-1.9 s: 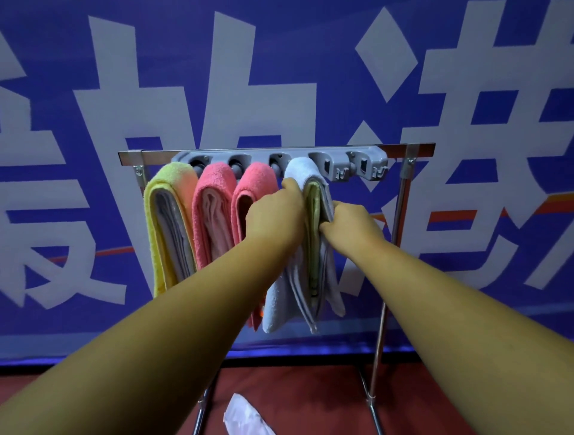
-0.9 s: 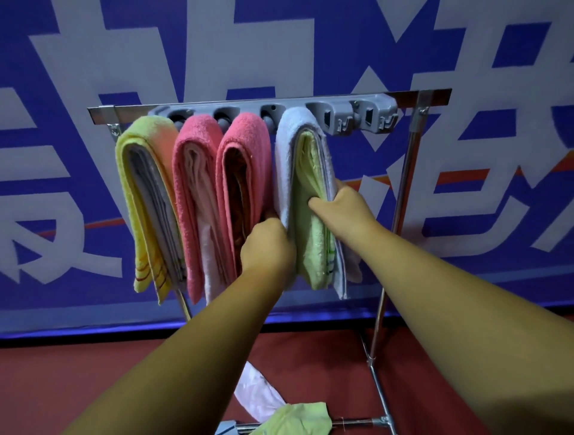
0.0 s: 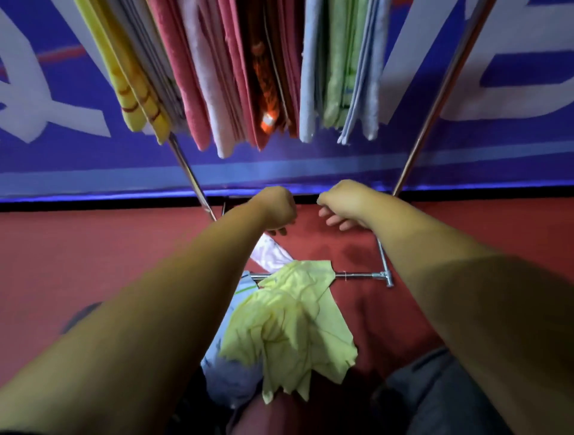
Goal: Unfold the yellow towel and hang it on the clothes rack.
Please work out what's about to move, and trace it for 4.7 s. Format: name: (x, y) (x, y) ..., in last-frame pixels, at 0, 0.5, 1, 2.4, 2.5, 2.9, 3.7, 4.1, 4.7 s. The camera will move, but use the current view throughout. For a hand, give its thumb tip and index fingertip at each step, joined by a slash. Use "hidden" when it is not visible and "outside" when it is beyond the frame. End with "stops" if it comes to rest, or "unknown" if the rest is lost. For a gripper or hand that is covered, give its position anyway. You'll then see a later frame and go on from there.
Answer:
pale yellow terry towel: (269, 327) (269, 327) (273, 315) (259, 284) (251, 296) (225, 366) (249, 330) (190, 405) (267, 314)
left hand: (287, 214)/(290, 222) (274, 297)/(274, 307) (272, 325)/(281, 311) (279, 231)/(275, 215) (283, 221)/(274, 208) (259, 241)/(265, 204) (252, 227)/(249, 241) (274, 220)/(268, 231) (243, 215)/(245, 207)
right hand: (320, 200)/(321, 208) (307, 291)/(303, 295) (305, 319)/(309, 328) (292, 232)/(293, 233) (288, 240)/(285, 236) (294, 227)/(288, 234) (325, 179)/(313, 213) (267, 263)/(266, 261) (300, 214)/(301, 229)

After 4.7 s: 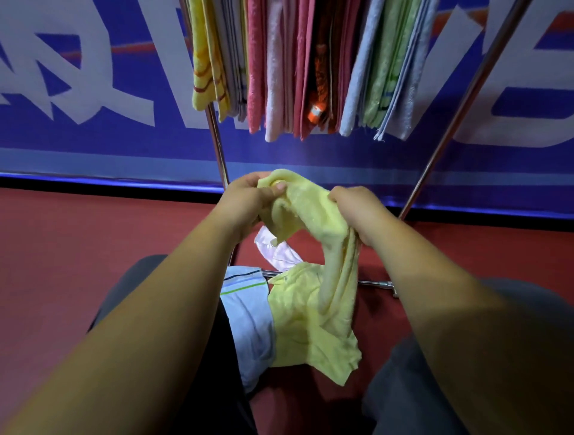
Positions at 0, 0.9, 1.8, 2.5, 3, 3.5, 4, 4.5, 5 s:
pale yellow terry towel: (330, 229) (309, 236) (310, 256) (307, 251) (326, 238) (316, 249) (315, 235) (313, 154) (323, 123)
left hand: (283, 190)/(283, 185) (293, 213)/(283, 217) (289, 215)/(296, 213) (288, 217)/(295, 210) (280, 237)/(288, 235) (285, 189)/(264, 195) (279, 108)/(268, 83) outside outside
right hand: (332, 196)/(331, 209) (344, 164)/(347, 170) (315, 195)/(312, 200) (319, 186)/(313, 188) (334, 178)/(333, 180) (352, 176)/(349, 168) (392, 106)/(390, 100) outside outside

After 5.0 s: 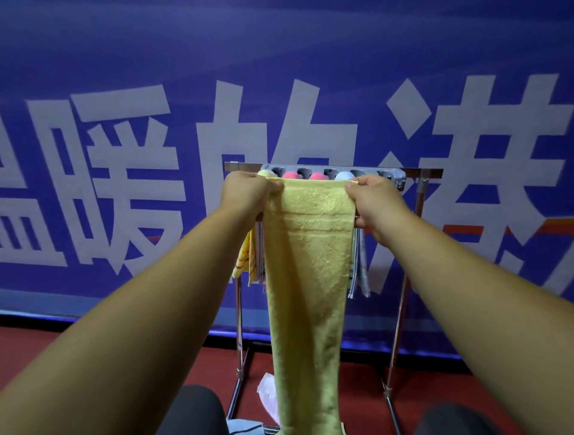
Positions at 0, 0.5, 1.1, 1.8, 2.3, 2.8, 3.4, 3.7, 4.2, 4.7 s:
pale yellow terry towel: (307, 300) (303, 307) (310, 313) (306, 312) (314, 308) (313, 304) (313, 350) (315, 338) (310, 328) (312, 345)
left hand: (282, 182)/(268, 184) (293, 192)/(288, 197) (310, 213)/(314, 195) (323, 208)/(296, 198) (315, 223)/(319, 226) (291, 232)/(296, 236) (305, 299)/(305, 315) (291, 344)/(293, 345) (304, 353)/(297, 355) (302, 329)/(296, 342)
right hand: (348, 184)/(343, 187) (324, 194)/(324, 208) (319, 200)/(315, 201) (324, 198)/(318, 198) (332, 188)/(323, 200) (321, 264)/(305, 273) (317, 323)/(312, 322) (318, 321)/(319, 321) (316, 326)/(319, 318) (310, 360)/(319, 361)

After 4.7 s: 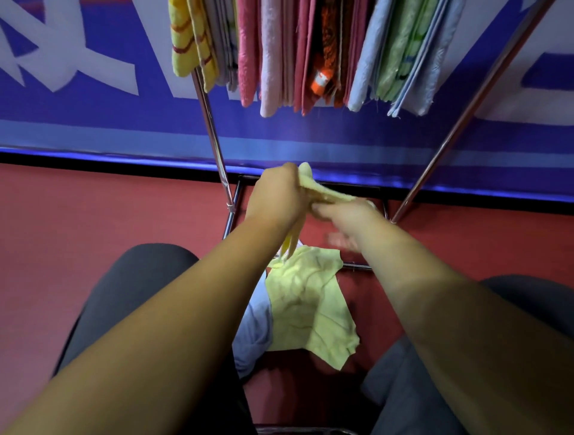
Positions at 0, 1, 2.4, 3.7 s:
pale yellow terry towel: (318, 190) outside outside outside
left hand: (304, 168)/(294, 187) outside outside (429, 30)/(437, 33)
right hand: (313, 209)/(324, 208) (431, 14)/outside outside outside/(489, 5)

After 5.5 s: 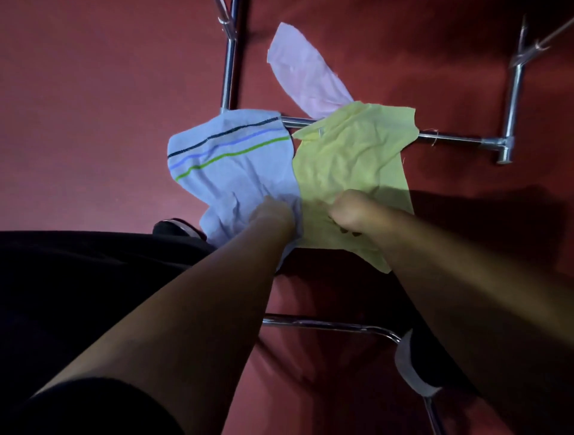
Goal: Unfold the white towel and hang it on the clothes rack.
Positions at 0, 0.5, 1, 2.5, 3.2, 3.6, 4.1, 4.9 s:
bluish-white towel with black, blue and green stripes: hidden (290, 190) (310, 149) (469, 144) (417, 158) (413, 155) (369, 170) (463, 119)
right hand: (333, 207)/(337, 221) (301, 210)/(308, 207) (344, 129)/(335, 109) outside/(563, 43) (446, 52)/outside outside outside unknown

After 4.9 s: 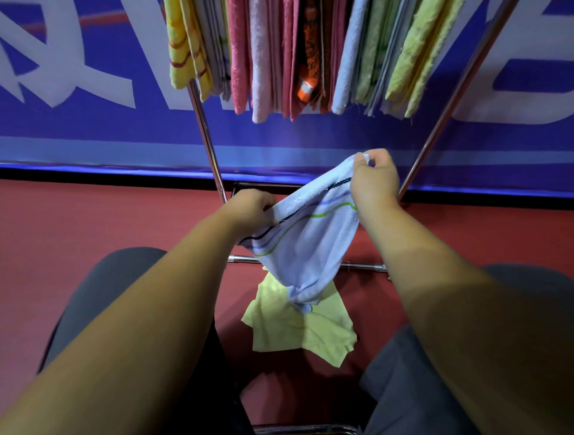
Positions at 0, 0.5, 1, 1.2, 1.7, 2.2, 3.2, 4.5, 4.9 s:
bluish-white towel with black, blue and green stripes: (309, 235) (310, 233) (303, 240) (302, 239) (302, 238) (320, 230) (319, 2) (315, 42) (316, 117)
left hand: (273, 219)/(265, 216) (252, 218)/(263, 220) (286, 192)/(284, 197) (290, 194)/(295, 184) (290, 200)/(285, 190) (280, 189)/(261, 199) unknown
right hand: (362, 157)/(358, 161) (314, 171)/(314, 174) (299, 187)/(298, 188) (306, 181)/(306, 181) (312, 176)/(313, 178) (346, 153)/(344, 151) unknown

